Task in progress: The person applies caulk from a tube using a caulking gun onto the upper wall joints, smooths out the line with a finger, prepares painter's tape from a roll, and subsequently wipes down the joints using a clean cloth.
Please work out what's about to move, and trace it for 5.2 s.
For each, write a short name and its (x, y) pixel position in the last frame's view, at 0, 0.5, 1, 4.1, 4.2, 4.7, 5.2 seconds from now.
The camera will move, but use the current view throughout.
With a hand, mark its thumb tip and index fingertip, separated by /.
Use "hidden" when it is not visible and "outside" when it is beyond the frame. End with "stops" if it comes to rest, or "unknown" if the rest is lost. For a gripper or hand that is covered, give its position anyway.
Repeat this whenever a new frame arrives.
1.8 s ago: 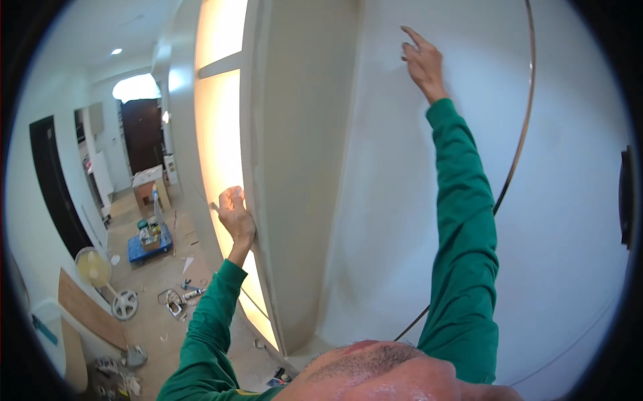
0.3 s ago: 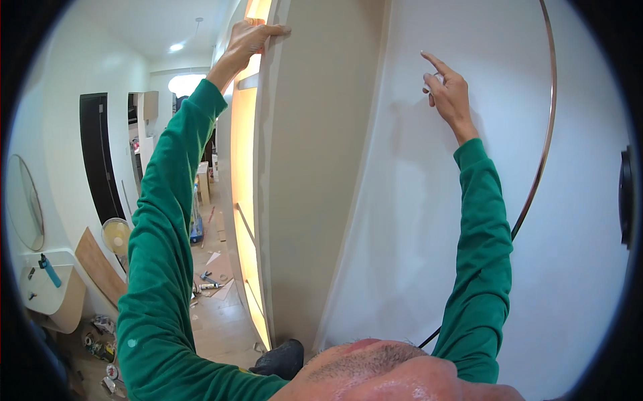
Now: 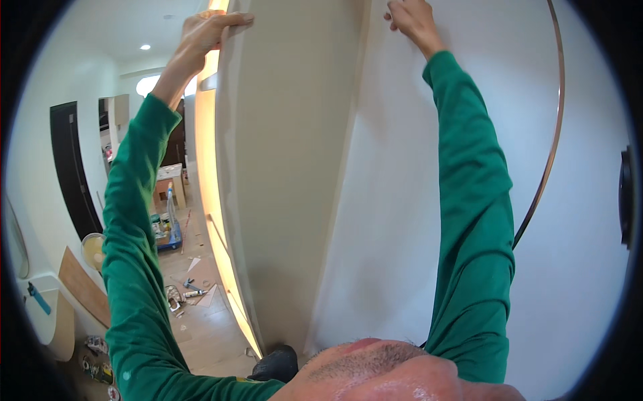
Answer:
left hand: (242, 19)/(241, 22) (249, 16)/(230, 16) (248, 15)/(238, 11) (239, 195)/(236, 187) (241, 240)/(237, 233) (240, 375)/(238, 374) outside
right hand: outside outside outside (357, 141)/(353, 125) (357, 161)/(351, 139) (341, 231)/(338, 203) (335, 266)/(332, 241)

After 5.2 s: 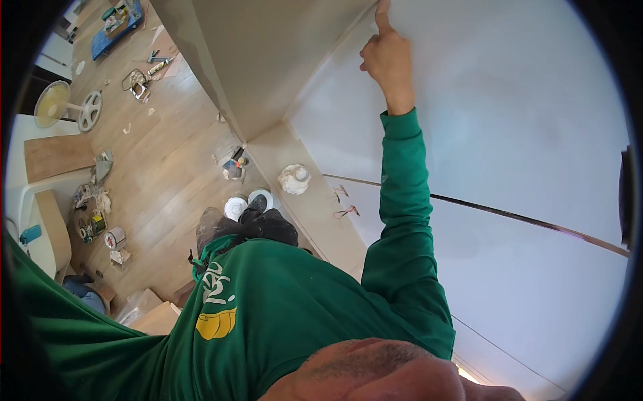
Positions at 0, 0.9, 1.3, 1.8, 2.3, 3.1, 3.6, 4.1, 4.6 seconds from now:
small crumpled white rag: hidden hidden (292, 207) (238, 215) (221, 234) (241, 281) (195, 326) (152, 310) (150, 290)
left hand: (204, 228)/(201, 227) (177, 211)/(173, 205) (137, 121)/(134, 106) (200, 223)/(208, 226) (191, 250)/(197, 249) (219, 311)/(222, 311) (195, 354)/(193, 347) (214, 391)/(217, 391) (218, 394)/(221, 395)
right hand: (377, 41)/(384, 2) (309, 122)/(310, 100) (299, 204)/(300, 196) (218, 230)/(243, 218) (181, 267)/(206, 264) (190, 320)/(201, 325) (185, 344)/(190, 350) (156, 334)/(157, 331) (153, 323)/(155, 318)

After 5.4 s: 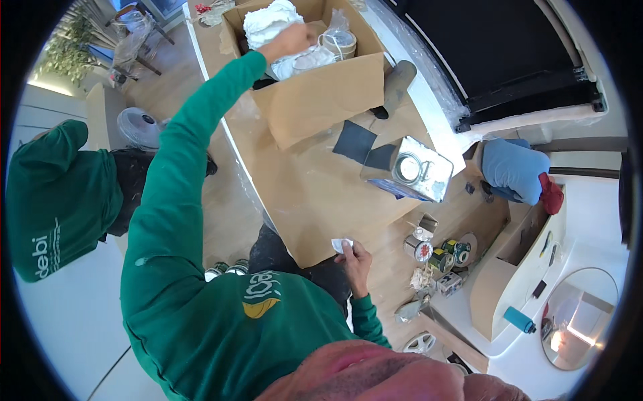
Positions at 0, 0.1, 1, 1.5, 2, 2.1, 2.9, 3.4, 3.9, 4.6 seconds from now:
small crumpled white rag: (342, 245) (348, 239) (319, 255) (319, 255) (319, 255) (319, 255) (319, 255) (319, 255) (319, 255) hidden
large round white cloth: (271, 22) (271, 22) outside (296, 23) (297, 35) (301, 41) (290, 115) (258, 235) (312, 234) (428, 221)
white fabric scrap: hidden hidden (342, 173) (300, 127) (328, 109) (332, 86) (324, 147) (323, 196) (351, 200) (351, 200)
left hand: (311, 40)/(309, 36) (302, 59)/(297, 53) outside (253, 13)/(254, 17) (258, 23)/(265, 21) (264, 27)/(271, 25) (280, 139)/(273, 123) (256, 247)/(251, 234) (320, 249)/(315, 238) (395, 183)/(435, 142)
right hand: (346, 243)/(344, 239) (357, 238)/(354, 234) (330, 191)/(332, 174) (311, 144)/(309, 135) (317, 115)/(322, 102) (320, 84)/(322, 74) (340, 162)/(335, 154) (340, 194)/(335, 184) (342, 224)/(338, 203) (438, 216)/(433, 198)

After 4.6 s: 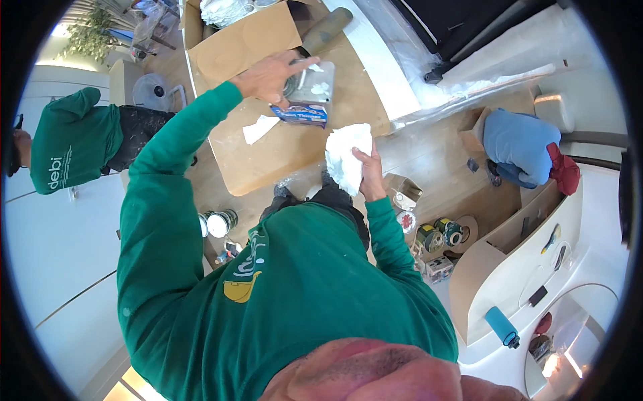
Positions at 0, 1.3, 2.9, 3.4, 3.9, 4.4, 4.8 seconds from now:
large round white cloth: (348, 155) (254, 122) (266, 129) (302, 159) (243, 175) (174, 274) (171, 298)
metal paint thinner can with blue label: (305, 93) (181, 96) (207, 93) (315, 73) (274, 93) (274, 93) hidden
left hand: (281, 102)/(317, 59) (194, 98)/(212, 62) (193, 109)/(208, 58) (317, 97)/(306, 51) (226, 190)/(228, 188) (170, 267)/(167, 269) (175, 301)/(176, 297)
right hand: (354, 147)/(357, 132) (269, 90)/(241, 98) (267, 104)/(257, 107) (290, 134)/(291, 143) (226, 159)/(225, 161) (166, 254)/(174, 259) (166, 301)/(175, 300)

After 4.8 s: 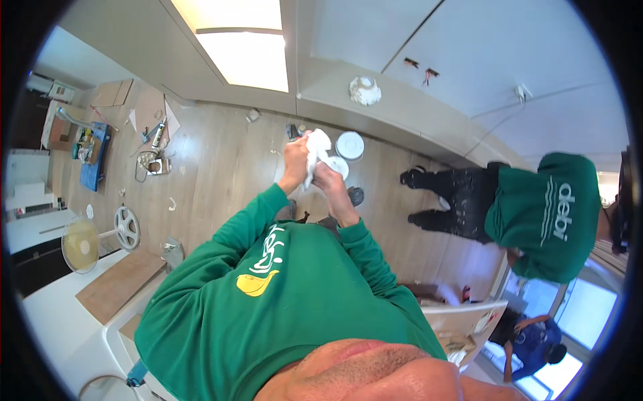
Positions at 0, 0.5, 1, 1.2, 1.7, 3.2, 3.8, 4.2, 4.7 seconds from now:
large round white cloth: (316, 152) (354, 86) outside outside hidden (347, 69) (342, 83) (319, 75) (312, 63)
left hand: (308, 142)/(312, 147) (349, 80)/(343, 78) (337, 74)/(325, 63) (298, 140)/(292, 138) (277, 220)/(282, 221) (344, 70)/(350, 77) (348, 93)/(350, 83) (306, 219)/(301, 225) (312, 244)/(314, 249)
right hand: (321, 166)/(310, 161) (360, 80)/(354, 86) outside outside unknown

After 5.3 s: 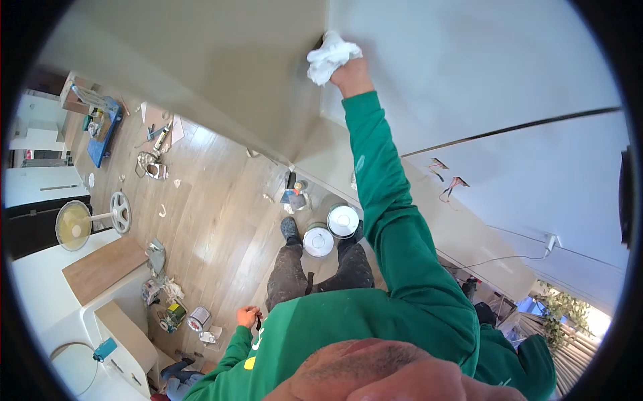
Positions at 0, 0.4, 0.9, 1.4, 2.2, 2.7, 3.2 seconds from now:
large round white cloth: (331, 57) (444, 147) (402, 257) (419, 284) (340, 239) hidden hidden
left hand: (257, 308)/(257, 309) (245, 274)/(247, 276) (404, 292)/(389, 261) (419, 289)/(420, 284) (345, 250)/(328, 235) unknown
right hand: (343, 39)/(335, 37) (461, 94)/(432, 68) (430, 252)/(415, 218) (430, 270)/(431, 256) (346, 219)/(328, 216) unknown

